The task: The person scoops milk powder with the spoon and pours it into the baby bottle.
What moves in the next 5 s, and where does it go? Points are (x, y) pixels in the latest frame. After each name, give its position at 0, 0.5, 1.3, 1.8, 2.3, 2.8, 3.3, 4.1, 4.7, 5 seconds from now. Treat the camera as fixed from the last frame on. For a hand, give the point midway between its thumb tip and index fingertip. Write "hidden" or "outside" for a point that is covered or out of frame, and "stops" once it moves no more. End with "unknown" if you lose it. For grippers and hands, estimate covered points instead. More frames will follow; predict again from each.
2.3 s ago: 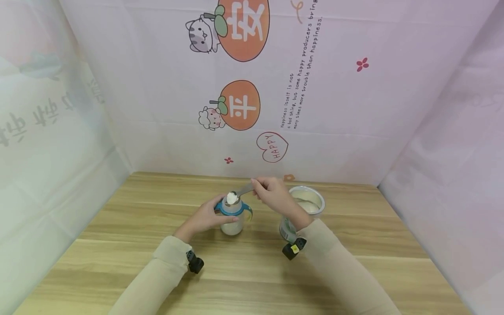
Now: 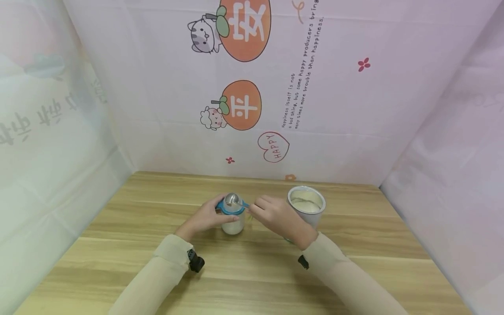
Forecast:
metal measuring spoon: (240, 203) (240, 202) (241, 199) (243, 197) (246, 193) (248, 192) (253, 191) (267, 185) (281, 184) (294, 184)
left hand: (241, 206) (241, 206) (241, 206) (241, 205) (241, 206) (242, 206) (243, 206) (247, 197) (259, 189) (269, 188)
right hand: (255, 211) (258, 210) (257, 206) (258, 201) (262, 194) (265, 192) (271, 190) (285, 185) (301, 183) (313, 182)

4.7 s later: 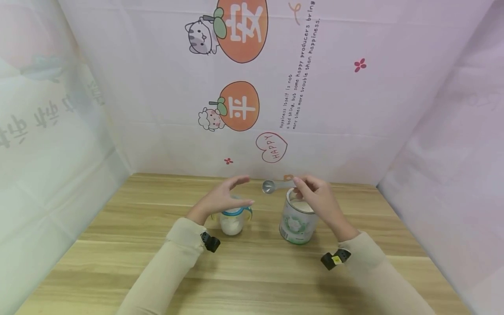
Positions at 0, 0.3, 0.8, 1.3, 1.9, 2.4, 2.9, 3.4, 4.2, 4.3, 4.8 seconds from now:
metal measuring spoon: (280, 185) (292, 184) (306, 187) (313, 196) (312, 200) (310, 203) (307, 206) (307, 206) (311, 199) stops
left hand: (257, 189) (268, 189) (285, 195) (296, 200) (305, 203) (310, 204) stops
right hand: (299, 183) (311, 182) (326, 183) (327, 190) (322, 195) (318, 198) (313, 204) (315, 203) (324, 193) stops

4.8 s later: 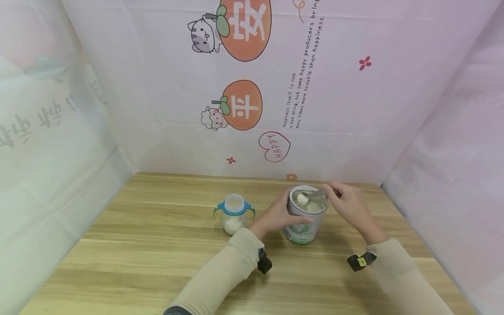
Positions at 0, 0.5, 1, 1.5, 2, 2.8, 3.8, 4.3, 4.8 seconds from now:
metal measuring spoon: (313, 195) (314, 195) (316, 193) (317, 192) (316, 191) (307, 187) (280, 186) (266, 187) (257, 187)
left hand: (313, 203) (313, 204) (312, 203) (312, 203) (312, 202) (297, 194) (268, 188) (253, 194) (245, 202)
right hand: (331, 193) (332, 193) (335, 189) (337, 189) (337, 187) (328, 184) (298, 182) (285, 184) (275, 186)

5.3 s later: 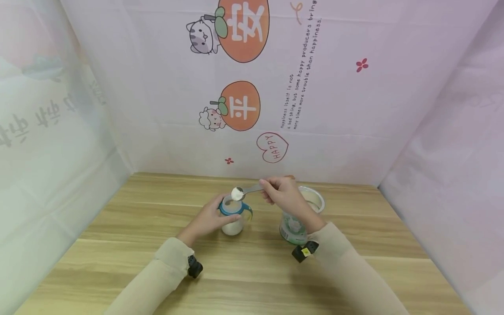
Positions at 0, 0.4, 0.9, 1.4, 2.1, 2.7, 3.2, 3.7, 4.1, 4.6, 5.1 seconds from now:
metal measuring spoon: (249, 190) (245, 191) (242, 195) (240, 199) (240, 202) (239, 203) (241, 200) (240, 204) (242, 197) (248, 191) (251, 191)
right hand: (266, 188) (260, 190) (255, 193) (253, 202) (252, 208) (252, 210) (254, 206) (253, 209) (257, 199) (265, 189) (269, 187)

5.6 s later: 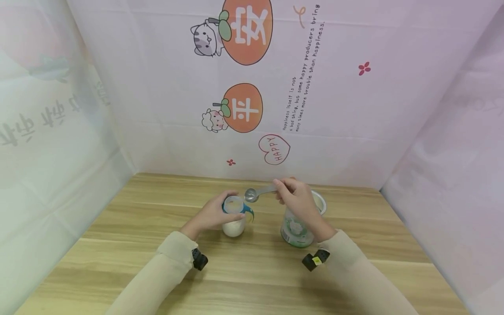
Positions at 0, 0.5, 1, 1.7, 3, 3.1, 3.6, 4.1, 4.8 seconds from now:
metal measuring spoon: (262, 191) (273, 189) (286, 188) (307, 189) (313, 201) (313, 201) (309, 203) (304, 205) (302, 205)
left hand: (246, 203) (253, 198) (264, 193) (287, 197) (306, 205) (306, 205) (311, 206) stops
right hand: (279, 187) (291, 185) (304, 185) (325, 185) (326, 198) (324, 196) (321, 201) (316, 201) (310, 202)

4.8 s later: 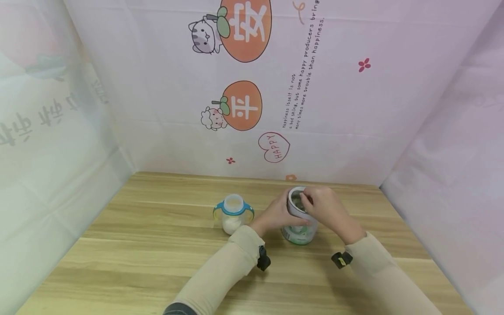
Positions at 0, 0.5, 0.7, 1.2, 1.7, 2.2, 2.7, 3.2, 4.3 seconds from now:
metal measuring spoon: (302, 203) (300, 202) (300, 202) (301, 200) (304, 199) (308, 198) (310, 195) (312, 193) (304, 189)
left hand: (312, 206) (311, 206) (313, 206) (313, 206) (312, 206) (312, 206) (312, 207) (312, 207) (300, 197)
right hand: (310, 200) (307, 201) (309, 201) (313, 197) (317, 192) (324, 190) (328, 188) (332, 187) (323, 185)

